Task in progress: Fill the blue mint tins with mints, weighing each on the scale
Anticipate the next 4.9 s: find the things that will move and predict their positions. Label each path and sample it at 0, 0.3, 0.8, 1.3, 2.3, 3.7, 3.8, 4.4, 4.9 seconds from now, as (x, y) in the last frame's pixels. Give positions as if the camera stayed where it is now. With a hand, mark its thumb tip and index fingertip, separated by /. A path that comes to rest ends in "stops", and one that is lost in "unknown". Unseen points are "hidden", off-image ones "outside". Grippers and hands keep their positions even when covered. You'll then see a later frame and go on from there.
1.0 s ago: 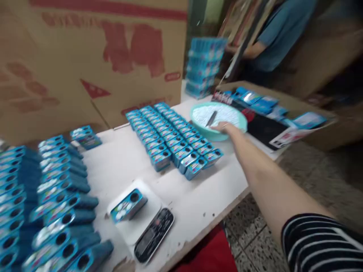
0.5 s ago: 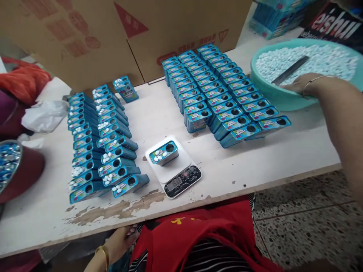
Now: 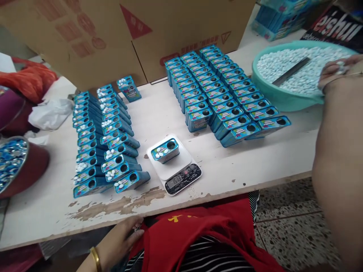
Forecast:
handful of white mints: hidden (267, 84) hidden hidden (209, 185) (208, 189) (218, 185) (199, 176) (211, 176)
left hand: (142, 231)/(145, 223) (156, 216)/(158, 209) (162, 216)/(165, 210) (162, 209)/(164, 207) (152, 181)/(150, 167) (161, 177)/(163, 170) (140, 166)/(141, 160) (158, 161)/(154, 147) (150, 162)/(151, 154)

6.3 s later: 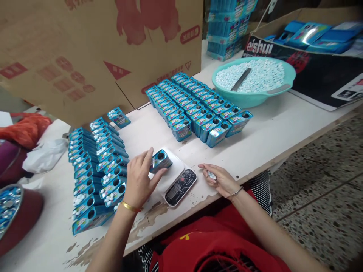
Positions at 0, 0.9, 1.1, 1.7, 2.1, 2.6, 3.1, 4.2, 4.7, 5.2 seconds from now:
blue mint tin: (160, 162) (185, 136) stops
blue mint tin: (120, 119) (119, 118) (119, 119) (161, 167) (157, 170) stops
handful of white mints: (212, 176) (206, 175) (203, 175) (203, 195) (217, 194) (215, 202) (196, 195) hidden hidden (199, 189)
left hand: (163, 168)/(158, 153) (121, 114)/(116, 110) (124, 114)/(120, 110) (161, 168)/(158, 166) (160, 219)/(154, 220) (161, 226)/(161, 227) (161, 224)/(160, 225) (158, 221)/(158, 223) (159, 221)/(159, 224) (160, 224)/(159, 227)
right hand: (204, 166)/(199, 167) (198, 162)/(192, 167) (196, 160)/(191, 166) (196, 180)/(193, 184) (212, 186)/(211, 184) (207, 190)/(208, 189) (182, 182)/(188, 182) (157, 167)/(154, 165) (152, 155)/(154, 158) (193, 185)/(194, 182)

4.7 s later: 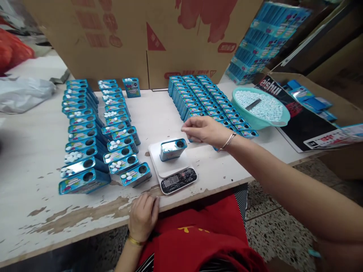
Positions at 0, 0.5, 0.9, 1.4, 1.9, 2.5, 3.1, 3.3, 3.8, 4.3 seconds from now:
blue mint tin: (173, 149) (173, 149) (173, 149) (173, 149) (173, 149) (173, 149) (173, 147) (177, 147) (177, 149) (201, 135)
handful of white mints: hidden (209, 176) (195, 177) (186, 171) (197, 171) (202, 173) (204, 177) (198, 170) (194, 168) (212, 168)
left hand: (158, 199)/(156, 202) (160, 202)/(157, 204) (168, 162)/(165, 151) (187, 152)/(183, 153) (172, 148)/(168, 147) (191, 148)/(186, 138) (175, 153)/(169, 140) (179, 154)/(177, 144) (177, 159)/(184, 152) (202, 140)/(199, 132)
right hand: (183, 131)/(184, 133) (205, 171)/(206, 170) (191, 164)/(189, 168) (186, 154)/(183, 162) (196, 159)/(195, 161) (199, 159)/(197, 161) (202, 165)/(201, 165) (198, 156)/(196, 159) (195, 154)/(195, 156) (209, 159)/(208, 157)

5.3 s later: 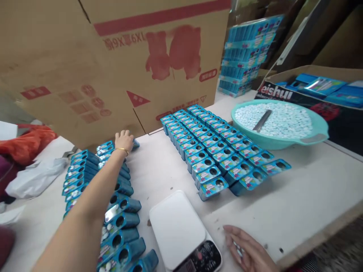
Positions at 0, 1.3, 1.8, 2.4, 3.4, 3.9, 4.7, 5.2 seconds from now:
blue mint tin: (132, 144) (179, 221) stops
handful of white mints: (238, 249) outside (191, 225) hidden hidden hidden hidden hidden
handful of white mints: hidden hidden hidden hidden hidden hidden (206, 213) (226, 222)
left hand: (135, 140)/(134, 142) outside outside outside unknown
right hand: (232, 237)/(227, 231) outside/(241, 268) (192, 229)/(185, 238) (178, 221)/(170, 212) (277, 121)/(281, 117) unknown

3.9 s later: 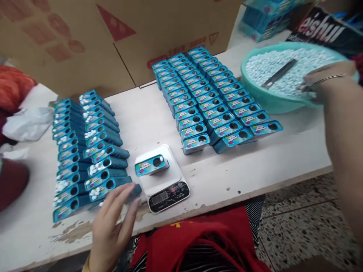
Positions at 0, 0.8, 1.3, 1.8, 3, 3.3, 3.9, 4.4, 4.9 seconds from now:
handful of white mints: hidden (170, 158) (190, 167) (206, 173) (167, 165) (176, 170) (193, 181) (164, 171) (193, 184)
left hand: (138, 201)/(139, 185) (143, 232)/(147, 224) (141, 239)/(146, 230) (145, 228)/(149, 223) (148, 221)/(150, 221) (148, 221)/(149, 221) (148, 222)/(150, 221) (148, 222)/(150, 221) (154, 178)/(149, 163)

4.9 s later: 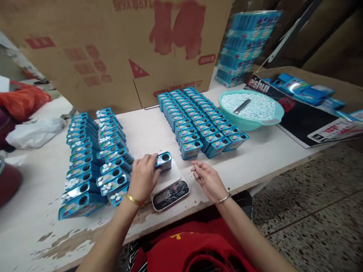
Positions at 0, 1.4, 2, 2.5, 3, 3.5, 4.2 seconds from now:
blue mint tin: (162, 162) (199, 164) hidden hidden hidden hidden hidden
blue mint tin: (119, 196) (163, 167) stops
handful of white mints: (195, 172) hidden (203, 192) (195, 176) (169, 158) (183, 170) (201, 185)
left hand: (164, 169)/(161, 156) (167, 172)/(163, 172) (144, 198)/(144, 194) (143, 206)/(143, 200) (150, 185)/(151, 180) (147, 181)/(148, 177) (151, 178)/(151, 169)
right hand: (194, 165)/(193, 164) (190, 187)/(187, 184) (202, 188)/(200, 185) (189, 174)/(188, 173) (167, 161)/(162, 161) (168, 157)/(162, 157) (201, 180)/(200, 180)

